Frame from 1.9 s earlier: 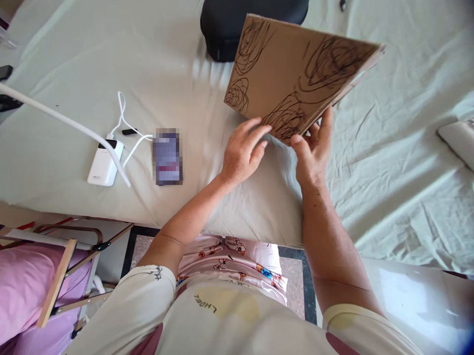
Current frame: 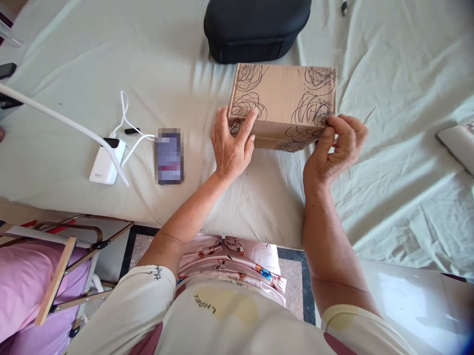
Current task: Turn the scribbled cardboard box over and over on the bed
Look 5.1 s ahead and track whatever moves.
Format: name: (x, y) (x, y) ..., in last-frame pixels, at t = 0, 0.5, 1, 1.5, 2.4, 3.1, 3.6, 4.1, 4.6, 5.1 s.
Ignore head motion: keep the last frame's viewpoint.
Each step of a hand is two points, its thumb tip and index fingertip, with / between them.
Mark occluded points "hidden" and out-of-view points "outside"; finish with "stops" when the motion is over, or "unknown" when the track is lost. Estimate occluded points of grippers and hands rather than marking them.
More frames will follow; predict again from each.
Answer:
scribbled cardboard box: (283, 104) (265, 96) (270, 104) (268, 104) (286, 98) (268, 98) (278, 98) (283, 96) (269, 87) (275, 85)
left hand: (258, 134)/(251, 112) (268, 141)/(263, 113) (289, 162)/(290, 135) (273, 150)/(299, 135) (259, 135)/(257, 117) (268, 146)/(273, 126) (235, 120)/(233, 124) (246, 132)/(239, 129) (239, 127)/(238, 111) (248, 132)/(259, 107)
right hand: (330, 130)/(326, 118) (279, 153)/(275, 138) (317, 135)/(321, 110) (300, 141)/(310, 111) (311, 135)/(329, 109) (281, 143)/(288, 121) (300, 139)/(305, 115) (300, 139)/(313, 115) (294, 138)/(300, 123) (266, 153)/(269, 150)

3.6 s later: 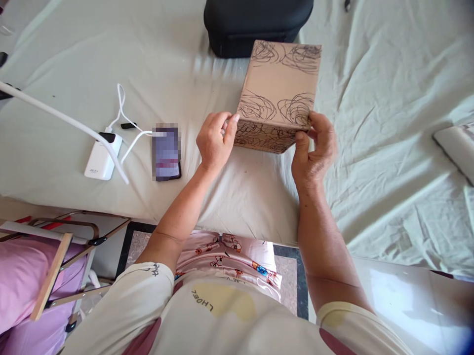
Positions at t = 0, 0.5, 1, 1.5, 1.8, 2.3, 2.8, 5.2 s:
scribbled cardboard box: (279, 94) (284, 92) (271, 82) (276, 81) (279, 81) (286, 78) (284, 81) (298, 76)
left hand: (235, 116)/(233, 120) (246, 128)/(239, 126) (239, 123)/(238, 106) (248, 129)/(260, 103) (247, 131)/(261, 102) (261, 135)/(283, 112) (254, 135)/(274, 107) (254, 139)/(264, 116)
right hand: (301, 136)/(306, 112) (300, 136)/(314, 112) (294, 135)/(301, 120) (266, 150)/(268, 147) (275, 145)/(314, 105) (271, 144)/(280, 114) (283, 145)/(330, 104) (306, 134)/(336, 110)

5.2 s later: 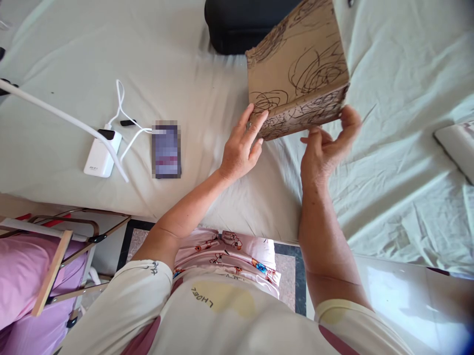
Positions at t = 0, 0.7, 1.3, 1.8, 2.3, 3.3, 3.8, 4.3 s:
scribbled cardboard box: (299, 73) (272, 83) (274, 80) (276, 89) (281, 87) (283, 85) (278, 83) (266, 86)
left hand: (254, 137)/(265, 114) (246, 133)/(265, 111) (249, 134)/(265, 111) (242, 122)/(248, 105) (235, 122)/(239, 102) (260, 151)/(264, 138) (268, 141)/(278, 126) (275, 136)/(280, 118)
right hand: (306, 132)/(337, 108) (292, 137)/(313, 104) (286, 137)/(307, 103) (299, 128)/(310, 112) (294, 128)/(304, 119) (290, 133)/(327, 98) (288, 135)/(294, 114) (279, 137)/(284, 119)

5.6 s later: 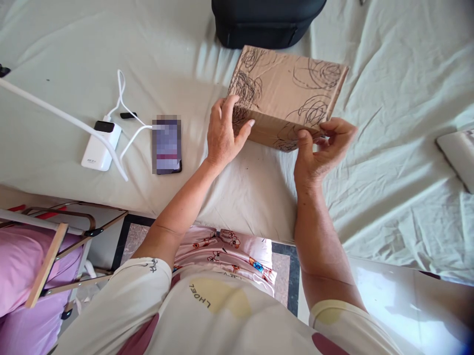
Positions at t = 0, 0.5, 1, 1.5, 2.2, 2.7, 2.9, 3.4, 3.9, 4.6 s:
scribbled cardboard box: (286, 96) (283, 93) (284, 91) (303, 85) (294, 89) (296, 95) (293, 95) (285, 95) (281, 92) (285, 91)
left hand: (247, 117)/(238, 96) (241, 117)/(227, 91) (230, 126)/(223, 106) (237, 112)/(237, 96) (272, 126)/(290, 102) (258, 123)/(264, 102) (248, 116)/(248, 98) (240, 115)/(231, 87) (241, 118)/(214, 86) (236, 131)/(219, 96)
right hand: (302, 133)/(317, 127) (304, 131)/(319, 120) (292, 141)/(302, 129) (347, 129)/(348, 121) (284, 135)/(298, 103) (309, 133)/(326, 101) (320, 132)/(346, 98) (310, 134)/(330, 111) (287, 143)/(302, 120) (289, 144)/(303, 121)

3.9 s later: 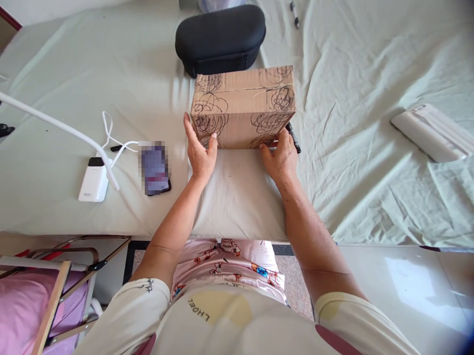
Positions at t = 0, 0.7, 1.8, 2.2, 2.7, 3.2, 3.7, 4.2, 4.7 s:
scribbled cardboard box: (243, 107) (247, 107) (244, 111) (236, 109) (245, 108) (246, 107) (238, 105) (252, 92) (238, 89)
left hand: (214, 134)/(186, 113) (215, 145)/(193, 119) (235, 141)/(227, 118) (252, 155)/(247, 127) (249, 153)/(249, 134) (233, 145)/(238, 130) (225, 140)/(223, 127) (227, 138)/(221, 132) (223, 137)/(219, 137)
right hand: (261, 148)/(269, 126) (264, 148)/(270, 127) (276, 135)/(279, 125) (257, 148)/(257, 139) (257, 145)/(258, 138) (285, 127)/(293, 120) (269, 135)/(270, 134) (266, 135)/(276, 118) (256, 143)/(262, 133)

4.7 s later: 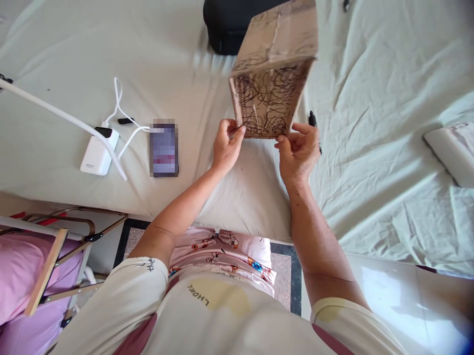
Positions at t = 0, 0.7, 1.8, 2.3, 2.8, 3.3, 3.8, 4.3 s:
scribbled cardboard box: (273, 71) (275, 80) (271, 104) (271, 98) (285, 91) (288, 96) (283, 103) (281, 90)
left hand: (244, 125)/(237, 125) (249, 132)/(247, 110) (212, 104)/(232, 91) (236, 138)/(224, 100) (244, 125)/(228, 112) (262, 131)/(223, 103) (229, 116)/(217, 94) (230, 129)/(222, 115)
right hand: (278, 137)/(287, 127) (255, 148)/(258, 143) (329, 123)/(319, 121) (293, 136)/(301, 127) (290, 132)/(334, 105) (271, 135)/(337, 100) (336, 133)/(353, 113) (287, 144)/(296, 130)

